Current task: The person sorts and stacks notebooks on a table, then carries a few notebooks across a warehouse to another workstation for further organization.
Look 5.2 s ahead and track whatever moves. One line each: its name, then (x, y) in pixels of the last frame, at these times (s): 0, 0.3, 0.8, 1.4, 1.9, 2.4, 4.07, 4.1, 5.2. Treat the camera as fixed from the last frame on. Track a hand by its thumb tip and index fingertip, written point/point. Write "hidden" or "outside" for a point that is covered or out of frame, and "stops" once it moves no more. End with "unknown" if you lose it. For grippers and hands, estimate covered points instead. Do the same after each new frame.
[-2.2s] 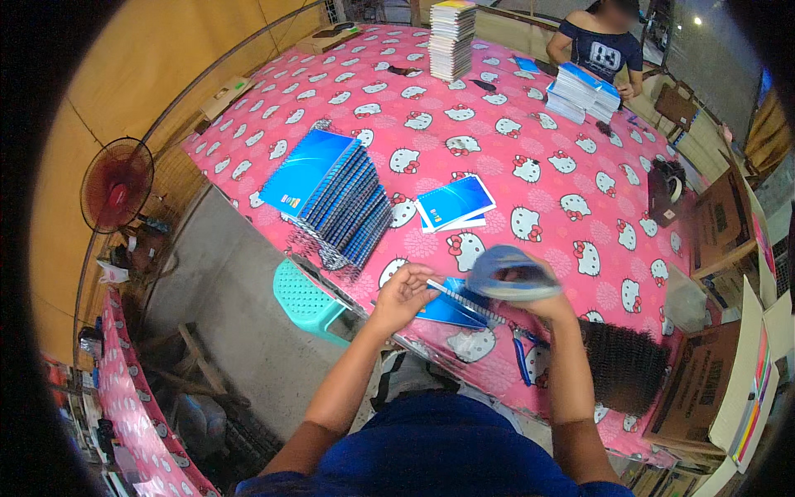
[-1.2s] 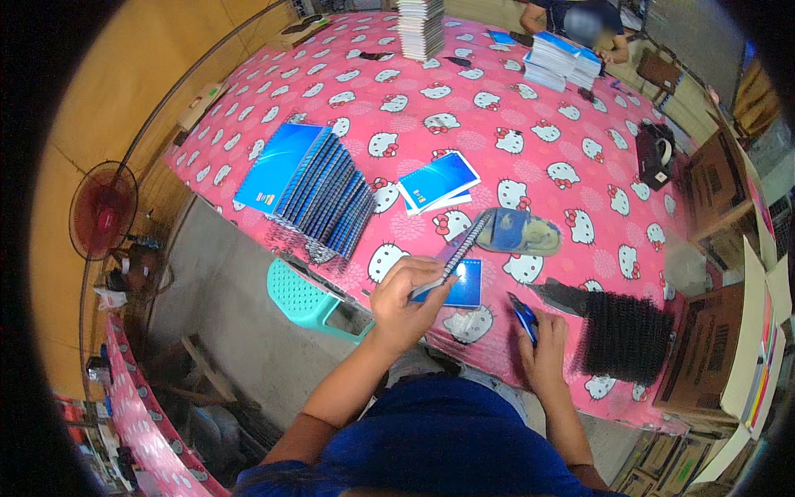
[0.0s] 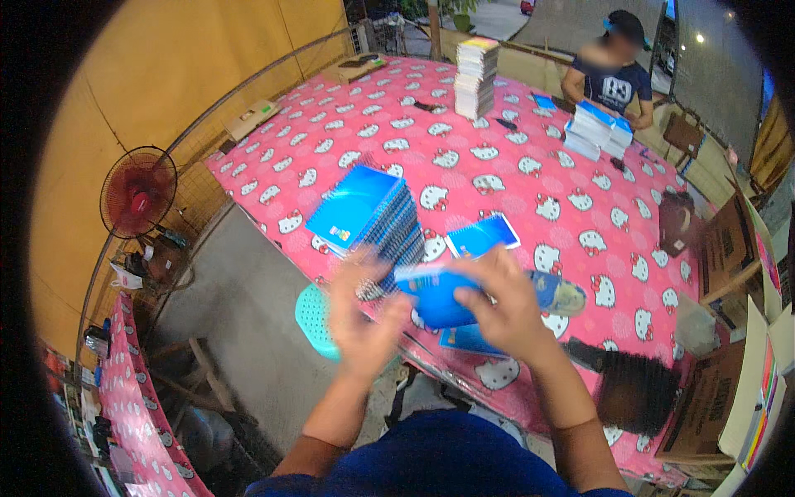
blue slide sandal: (553, 294) (553, 294) (553, 294) (553, 294) (553, 294) (553, 294) (553, 294) (549, 294) (517, 306)
blue-handled pliers: (550, 379) (566, 381) (597, 383) stops
blue spiral notebook: (437, 296) (350, 209) stops
blue spiral notebook: (472, 338) (472, 338) (476, 332) (485, 331) (485, 320) (479, 322) (477, 322) (475, 323) (482, 322)
black spiral wire coil: hidden hidden hidden hidden (556, 343) (531, 329) (511, 324) (511, 324) hidden
left hand: (390, 296)/(371, 271) (287, 216)/(305, 199) (311, 278)/(287, 240) (490, 324)/(500, 315) (499, 329)/(511, 317) (504, 329)/(501, 320) (504, 332)/(499, 319) (502, 333)/(496, 321) (479, 320)/(476, 298)
right hand: (455, 306)/(453, 259) (381, 184)/(387, 163) (498, 334)/(502, 311) (585, 361)/(599, 356) (565, 363)/(571, 344) (537, 337)/(535, 324) (520, 329)/(524, 325) (527, 322)/(534, 316) (537, 319)/(537, 297)

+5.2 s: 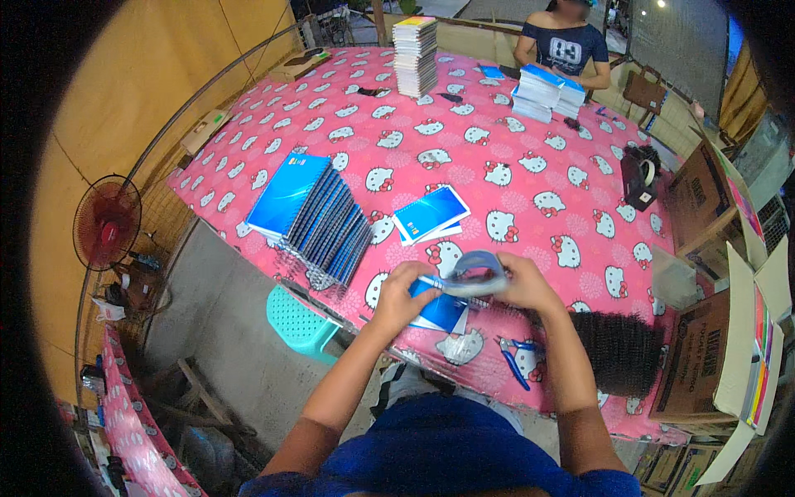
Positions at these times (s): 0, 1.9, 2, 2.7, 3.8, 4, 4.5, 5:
blue slide sandal: (476, 276) (511, 263) stops
blue-handled pliers: (515, 357) (491, 345) (492, 345) (505, 352) stops
blue spiral notebook: (441, 296) (279, 189) stops
blue spiral notebook: (443, 316) (443, 316) (443, 316) (434, 301) (472, 298) (463, 298) (458, 298) (454, 299)
black spiral wire coil: hidden hidden hidden hidden hidden (513, 308) (483, 308) (468, 303)
left hand: (437, 294)/(431, 272) (241, 199)/(234, 211) (236, 198)/(231, 209) (391, 264)/(357, 222) (463, 307)/(459, 289) (463, 310)/(459, 297) stops
right hand: (498, 287)/(496, 265) (486, 349)/(497, 326) (484, 342)/(493, 321) (460, 304)/(468, 289) (566, 328)/(571, 325) (514, 318)/(512, 302) (489, 313)/(486, 298) (471, 309)/(478, 300)

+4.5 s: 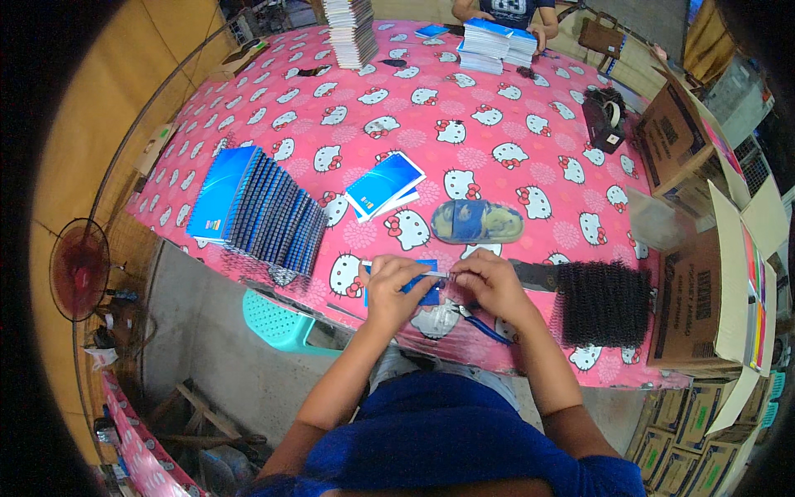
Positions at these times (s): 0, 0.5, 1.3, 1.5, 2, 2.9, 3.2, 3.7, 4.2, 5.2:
blue slide sandal: (477, 222) (477, 222) (458, 252) (458, 246) (449, 244) (463, 229) stops
blue spiral notebook: (407, 277) (404, 278) (414, 281) (416, 279) (408, 275) (401, 279) (398, 291) (384, 315) (319, 326) (249, 195)
black spiral wire coil: (452, 276) (436, 272) hidden hidden hidden hidden hidden hidden hidden hidden
left hand: (432, 280)/(425, 272) (428, 280)/(423, 269) (430, 287)/(413, 268) (431, 284)/(415, 262) (384, 274)/(375, 252) (399, 274)/(398, 261) (399, 287)/(397, 272) (383, 301)/(383, 289) (329, 305)/(321, 298) (228, 208)/(218, 195)
right hand: (459, 280)/(454, 265) (440, 279)/(446, 267) (479, 272)/(470, 242) (475, 271)/(466, 246) (449, 257)/(437, 231) (405, 278)/(407, 257) (404, 285)/(403, 266) (386, 301)/(393, 287) (315, 305)/(307, 303) (285, 148)/(284, 137)

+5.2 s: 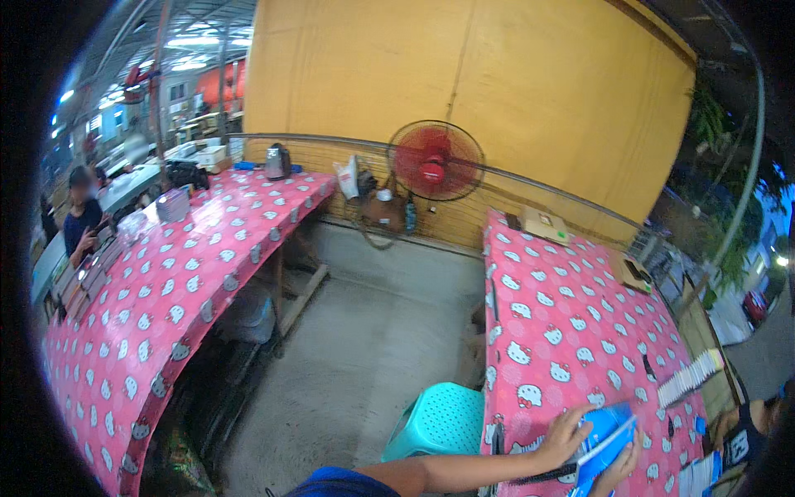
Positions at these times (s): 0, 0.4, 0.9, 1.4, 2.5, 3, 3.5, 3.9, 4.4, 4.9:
blue spiral notebook: (605, 445) (602, 425) (612, 415) (611, 431) stops
left hand: (588, 423)/(590, 404) (579, 410)/(586, 395) (598, 404)/(592, 405) (538, 435)/(537, 424) outside outside outside outside outside outside
right hand: (627, 441)/(631, 433) (626, 428)/(634, 410) (616, 445)/(633, 436) outside outside outside unknown

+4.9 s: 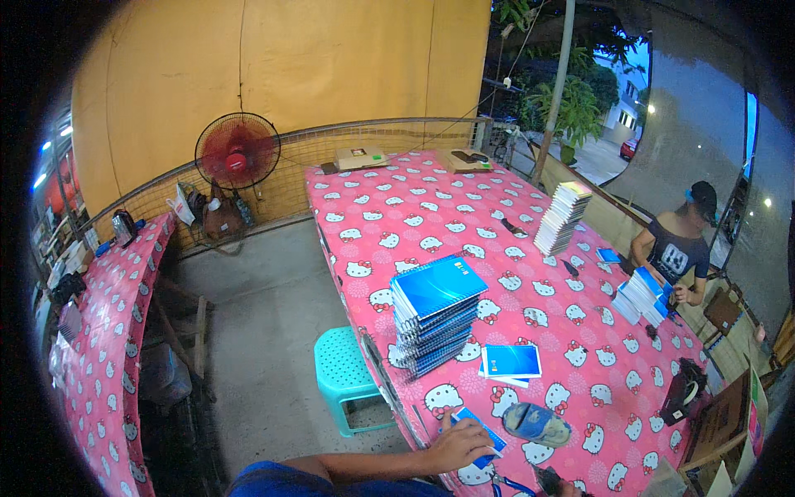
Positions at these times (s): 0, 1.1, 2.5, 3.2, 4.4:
blue slide sandal: (537, 425) (537, 425) (537, 425) (557, 461) (502, 425)
left hand: (489, 450)/(491, 444) (493, 455)/(493, 445) (485, 451)/(490, 441) (487, 457)/(488, 441) (459, 423)/(467, 415)
right hand: (548, 493)/(560, 479) (502, 457)/(503, 457) (498, 452)/(502, 446) (524, 463)/(531, 446) (508, 440)/(519, 428)

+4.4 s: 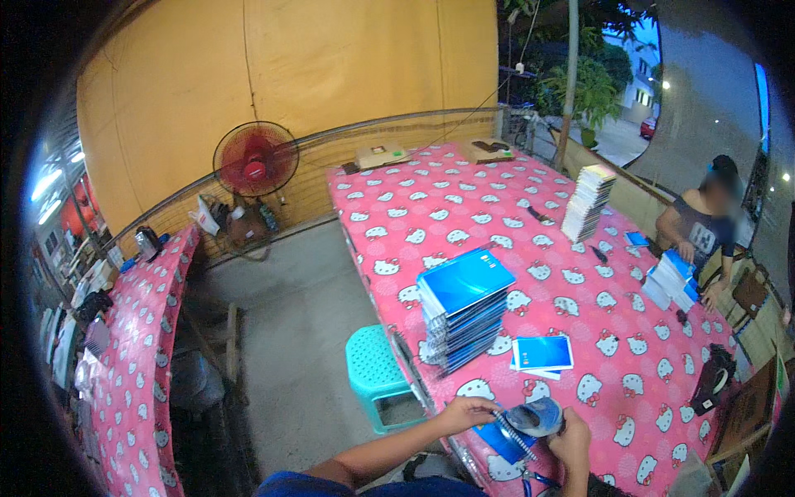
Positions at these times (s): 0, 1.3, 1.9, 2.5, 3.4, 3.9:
blue slide sandal: (534, 419) (583, 425) stops
blue spiral notebook: (511, 434) (518, 454) (516, 409) (466, 278) stops
blue spiral notebook: (496, 442) (496, 442) (496, 442) (496, 442) (514, 429) (534, 432)
left hand: (491, 419)/(499, 410) (511, 447)/(521, 439) (479, 406)/(484, 385) (429, 269)/(436, 258) (495, 422)/(504, 388) (512, 438)/(522, 429)
right hand: (541, 434)/(552, 422) (523, 448)/(533, 440) (546, 411)/(564, 393) (505, 254)/(505, 261) (513, 447)/(531, 430) (516, 450)/(532, 442)

